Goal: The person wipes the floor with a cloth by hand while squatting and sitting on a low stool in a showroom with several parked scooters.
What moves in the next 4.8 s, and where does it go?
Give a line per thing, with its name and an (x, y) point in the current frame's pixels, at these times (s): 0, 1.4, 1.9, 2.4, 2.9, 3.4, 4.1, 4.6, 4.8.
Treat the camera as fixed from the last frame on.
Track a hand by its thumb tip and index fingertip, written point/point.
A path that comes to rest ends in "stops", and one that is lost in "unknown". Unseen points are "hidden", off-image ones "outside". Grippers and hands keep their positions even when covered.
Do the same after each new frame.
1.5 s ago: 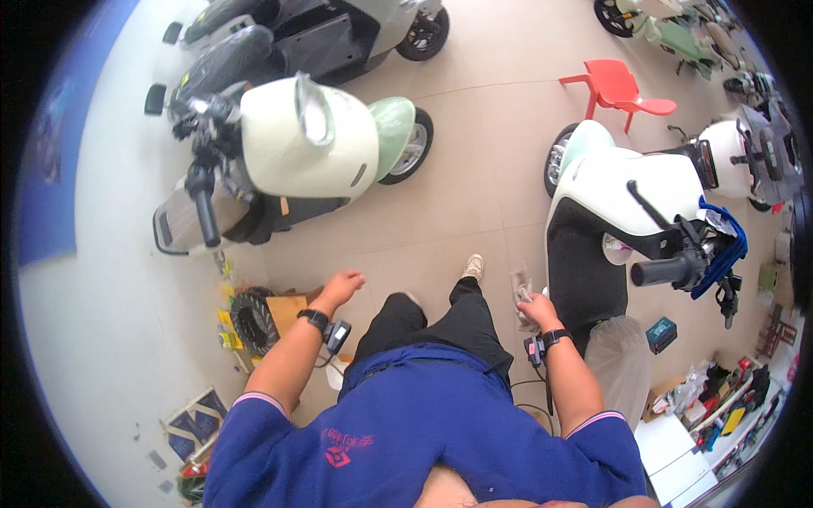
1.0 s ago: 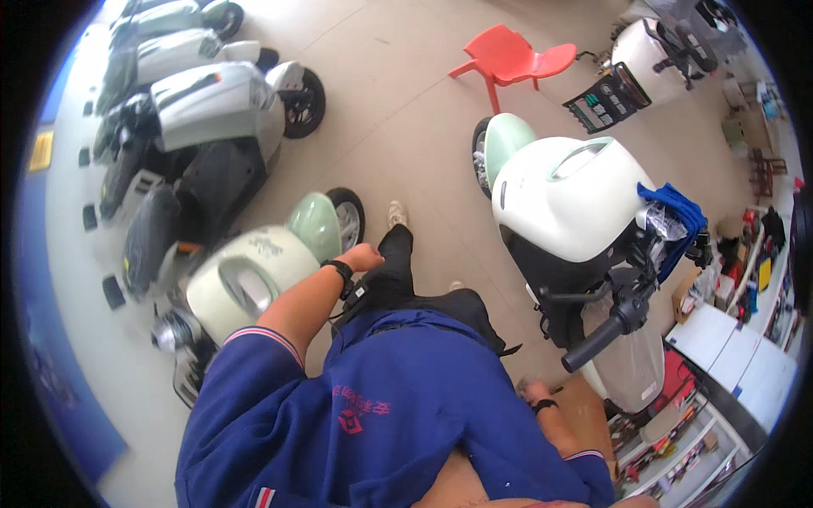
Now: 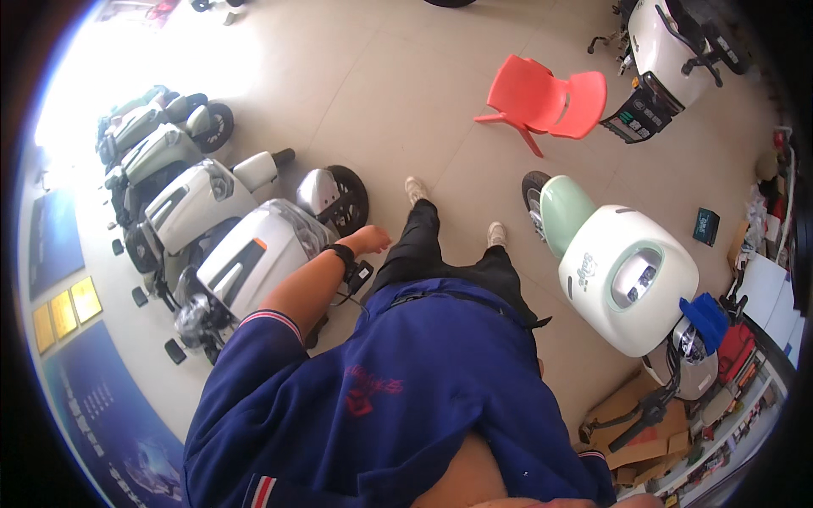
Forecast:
gray cleaning cloth: hidden (499, 3) outside (427, 6) (403, 51) (396, 56) (414, 68) (415, 56) (415, 56)
left hand: (387, 242)/(388, 244) (358, 158)/(364, 166) (349, 142)/(356, 147) (409, 110)/(401, 119) (400, 113)/(389, 122) (402, 114)/(387, 126) (413, 119)/(395, 118) stops
right hand: (522, 352)/(520, 358) outside outside outside/(412, 5) (390, 54)/(395, 57) (388, 52)/(388, 58) (426, 63)/(413, 65) (413, 61)/(409, 63) (422, 63)/(421, 68)

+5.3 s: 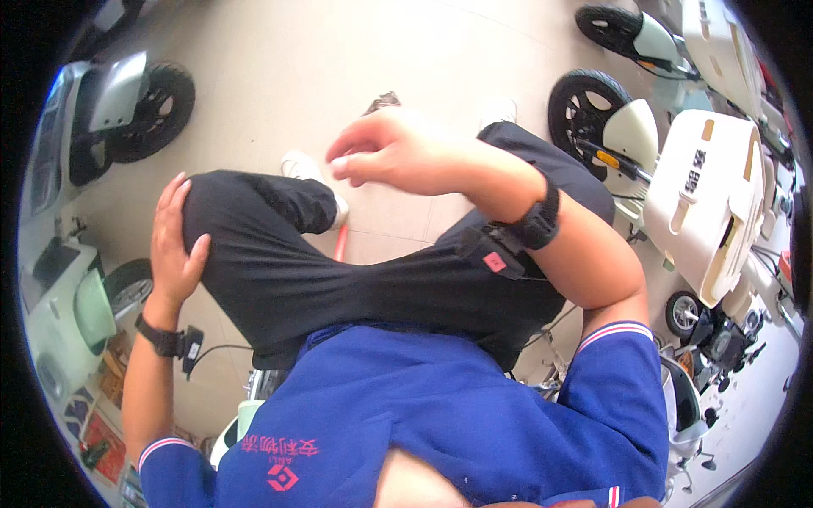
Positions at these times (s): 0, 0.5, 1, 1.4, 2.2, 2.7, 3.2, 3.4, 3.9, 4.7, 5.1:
gray cleaning cloth: (382, 104) (382, 104) (382, 104) (382, 104) (382, 104) (381, 122) (394, 145) (415, 159) (265, 160) (351, 144) (328, 150)
left hand: (202, 238)/(185, 184) (211, 190)/(211, 164) (209, 179)/(211, 174) (204, 181)/(200, 182) (307, 102)/(301, 100) (394, 164)/(398, 149) (402, 176)/(412, 161) (404, 178)/(414, 162) (284, 172)/(264, 189) (375, 168)/(365, 145) (359, 153)/(337, 137)
right hand: (334, 172)/(330, 163) (364, 205)/(372, 187) (345, 217)/(356, 196) (348, 205)/(356, 187) (564, 17)/(531, 5) (602, 36)/(578, 28) outside outside outside/(493, 0) outside/(411, 10) (409, 32)/(397, 45)

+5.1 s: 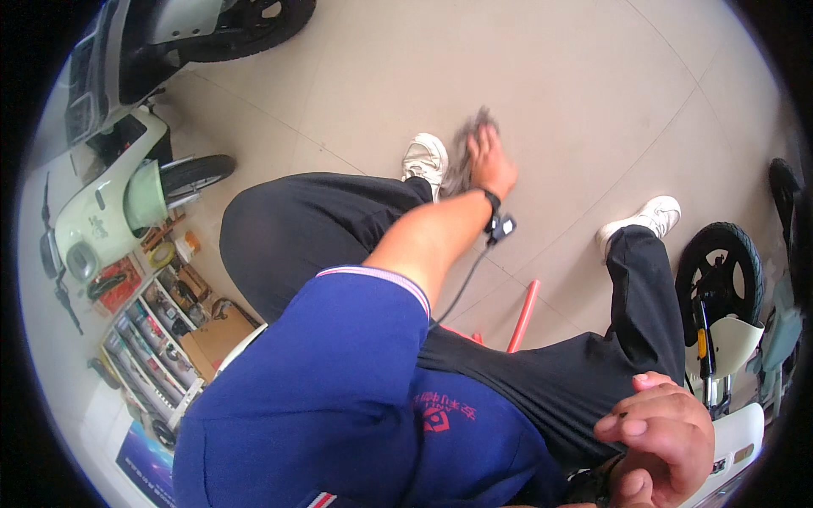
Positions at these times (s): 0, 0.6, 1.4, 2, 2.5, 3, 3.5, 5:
gray cleaning cloth: (470, 147) (472, 203) (475, 170) (490, 163) (484, 196) (485, 197) (486, 156) (566, 117)
left hand: (502, 159)/(487, 128) (482, 229)/(475, 194) (491, 183)/(486, 164) (487, 169)/(469, 133) (487, 203)/(462, 173) (497, 214)/(471, 184) (490, 160)/(461, 132) (449, 376)/(454, 364)
right hand: (623, 489)/(628, 424) (602, 482)/(614, 418) (566, 477)/(575, 423) (557, 488)/(574, 441) (548, 484)/(563, 442) (522, 474)/(536, 429) (523, 468)/(538, 425) (603, 107)/(610, 102)

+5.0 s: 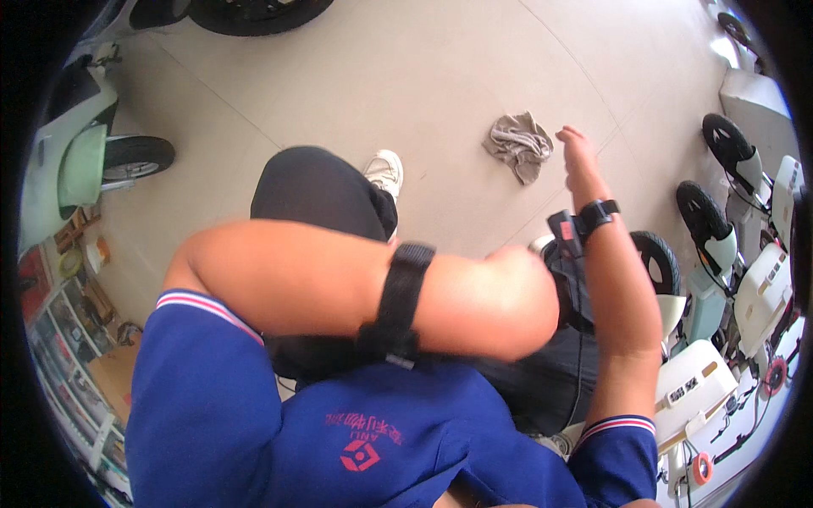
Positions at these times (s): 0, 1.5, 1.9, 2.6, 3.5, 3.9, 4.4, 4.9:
gray cleaning cloth: (518, 145) (500, 125) (584, 192) (470, 68) (466, 55) (432, 129) (487, 137) (486, 237)
left hand: (489, 327)/(491, 316) (568, 262)/(573, 246) (565, 270)/(575, 234) (594, 216)/(592, 185) (584, 203)/(585, 169) (567, 230)/(561, 207) (588, 274)/(584, 262) (621, 63)/(572, 64)
right hand: (551, 138)/(553, 136) (484, 146)/(493, 119) (571, 189)/(585, 189) (471, 88)/(465, 71) (456, 91)/(448, 69) (451, 159)/(438, 151) (504, 121)/(496, 122) (598, 121)/(514, 112)

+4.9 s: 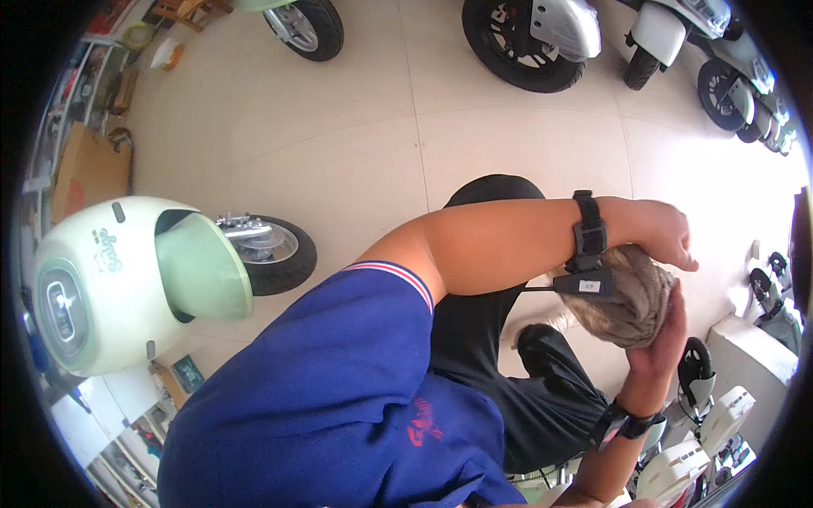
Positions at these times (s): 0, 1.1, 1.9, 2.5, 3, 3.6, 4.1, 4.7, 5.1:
gray cleaning cloth: (622, 300) (350, 176) (463, 148) (416, 137) (413, 169) (413, 164) (492, 152) (509, 248) (423, 112)
left hand: (692, 268)/(670, 257) (363, 176)/(347, 183) (467, 170)/(465, 153) (437, 146)/(429, 131) (435, 180)/(421, 164) (430, 179)/(419, 158) (503, 164)/(511, 158) (493, 232)/(501, 238) (418, 125)/(407, 120)
right hand: (676, 281)/(652, 261) (636, 391)/(635, 383) (643, 353)/(642, 350) (644, 362)/(643, 355) (642, 354)/(641, 347) (639, 360)/(639, 353) (637, 374)/(636, 368) stops

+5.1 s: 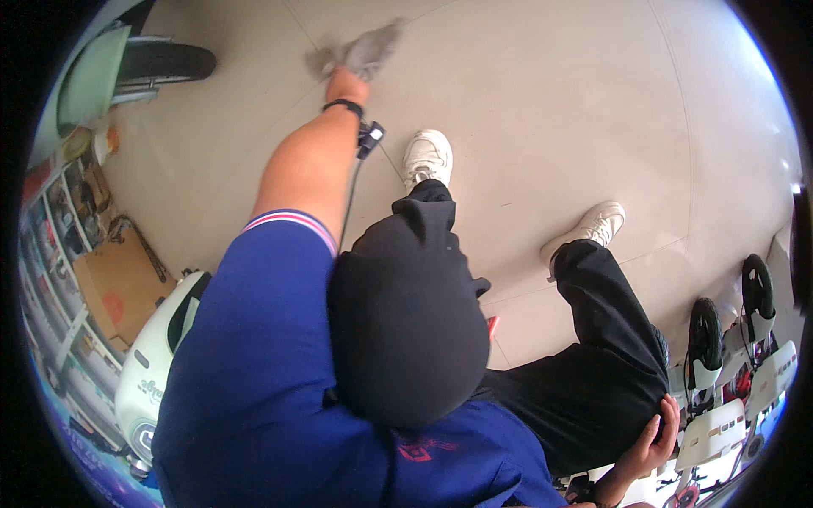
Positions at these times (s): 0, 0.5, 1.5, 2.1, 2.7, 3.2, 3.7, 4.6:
gray cleaning cloth: (358, 53) (472, 202) (340, 170) (468, 43) (285, 152) (292, 58) (557, 171) (350, 109)
left hand: (358, 73)/(345, 72) (461, 180)/(464, 178) (340, 190)/(335, 194) (467, 78)/(463, 58) (309, 156)/(304, 163) (320, 68)/(309, 65) (521, 177)/(522, 177) (341, 124)/(330, 114)
right hand: (660, 419)/(665, 403) (656, 421)/(663, 407) (663, 409)/(671, 396) (665, 405)/(673, 391) (668, 399)/(678, 383) (680, 395)/(689, 379) (670, 408)/(677, 396) (641, 433)/(649, 422)

